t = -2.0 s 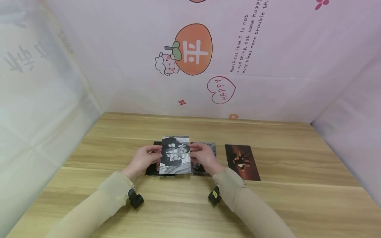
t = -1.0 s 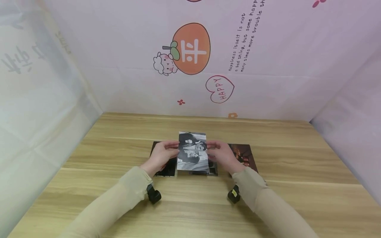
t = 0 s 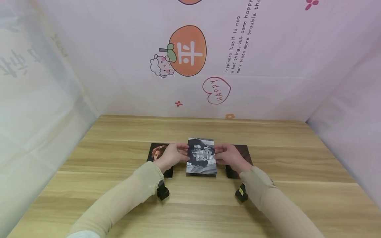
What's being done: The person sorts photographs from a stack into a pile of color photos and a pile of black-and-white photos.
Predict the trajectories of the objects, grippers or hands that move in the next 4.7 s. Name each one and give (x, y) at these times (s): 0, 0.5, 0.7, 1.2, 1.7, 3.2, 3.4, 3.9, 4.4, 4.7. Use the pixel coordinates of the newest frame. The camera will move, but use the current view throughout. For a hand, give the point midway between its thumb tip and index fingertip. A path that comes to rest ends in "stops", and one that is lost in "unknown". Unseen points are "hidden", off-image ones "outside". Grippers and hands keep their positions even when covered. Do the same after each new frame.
left hand: (193, 153) (193, 155) (193, 157) (193, 157) (193, 158) (163, 148) (157, 147) (148, 149) (149, 153) (151, 155)
right hand: (217, 153) (216, 155) (215, 156) (216, 156) (216, 156) (193, 146) (189, 145) (180, 150) (177, 154) (177, 155)

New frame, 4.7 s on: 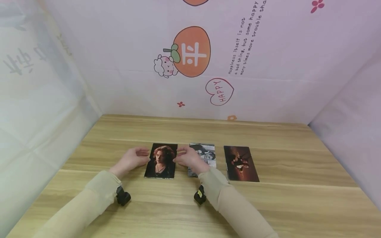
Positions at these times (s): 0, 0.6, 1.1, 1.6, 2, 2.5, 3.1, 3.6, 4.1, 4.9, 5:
color portrait photo of a red-haired person: (161, 160) (162, 160) (161, 160) (161, 158) (162, 156) (171, 156) (190, 155) (207, 156) (223, 157) (240, 160) (241, 161)
left hand: (153, 155) (154, 154) (154, 155) (154, 153) (154, 152) (161, 153) (179, 153) (196, 154) (212, 155) (229, 157) (229, 157)
right hand: (179, 155) (178, 156) (178, 155) (178, 153) (181, 150) (189, 150) (208, 148) (225, 150) (240, 152) (256, 156) (256, 156)

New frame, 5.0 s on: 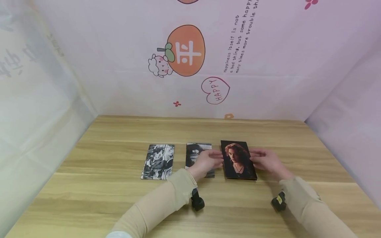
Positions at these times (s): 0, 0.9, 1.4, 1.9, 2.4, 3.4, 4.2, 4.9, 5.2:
left hand: (226, 156) (226, 160) (226, 160) (224, 155) (215, 156) (182, 151) (155, 151) (150, 154) (149, 154)
right hand: (253, 154) (254, 156) (254, 157) (251, 150) (240, 151) (208, 153) (184, 157) (176, 160) (174, 159)

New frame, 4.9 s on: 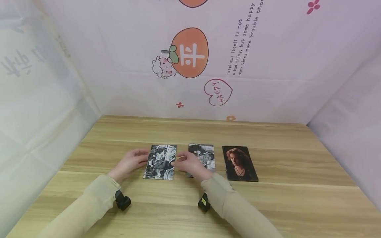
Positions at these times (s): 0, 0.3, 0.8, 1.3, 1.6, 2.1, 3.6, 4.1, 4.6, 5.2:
black-and-white photo of a busy group scene: (160, 162) (160, 162) (160, 162) (160, 161) (160, 159) (162, 157) (199, 154) (202, 156) (201, 158) (201, 159)
left hand: (152, 154) (152, 154) (152, 155) (152, 154) (151, 154) (152, 154) (189, 151) (193, 154) (192, 157) (192, 158)
right hand: (177, 160) (176, 160) (175, 160) (175, 159) (176, 157) (179, 154) (216, 147) (220, 150) (217, 153) (217, 156)

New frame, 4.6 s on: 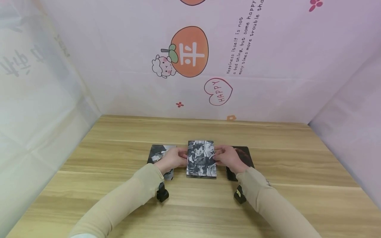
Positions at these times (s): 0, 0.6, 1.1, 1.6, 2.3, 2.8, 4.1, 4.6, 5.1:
left hand: (192, 157) (192, 158) (192, 158) (192, 156) (175, 153) (160, 153) (152, 158) stops
right hand: (217, 153) (217, 156) (217, 156) (217, 153) (203, 152) (190, 153) (176, 158) stops

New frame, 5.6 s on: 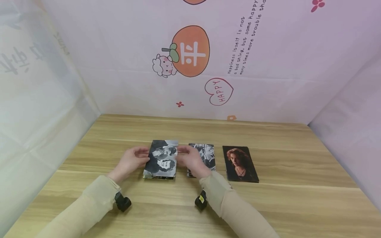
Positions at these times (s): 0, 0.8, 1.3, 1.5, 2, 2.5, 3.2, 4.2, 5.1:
black-and-white photo of two faces: (161, 158) (176, 155) (190, 154) (195, 153) (201, 158) (201, 159) stops
left hand: (153, 154) (167, 151) (180, 149) (186, 149) (192, 154) (192, 156) (193, 158) (193, 160) (186, 155)
right hand: (179, 153) (194, 149) (208, 148) (213, 147) (217, 151) (216, 155) (216, 156) (216, 156) (207, 151)

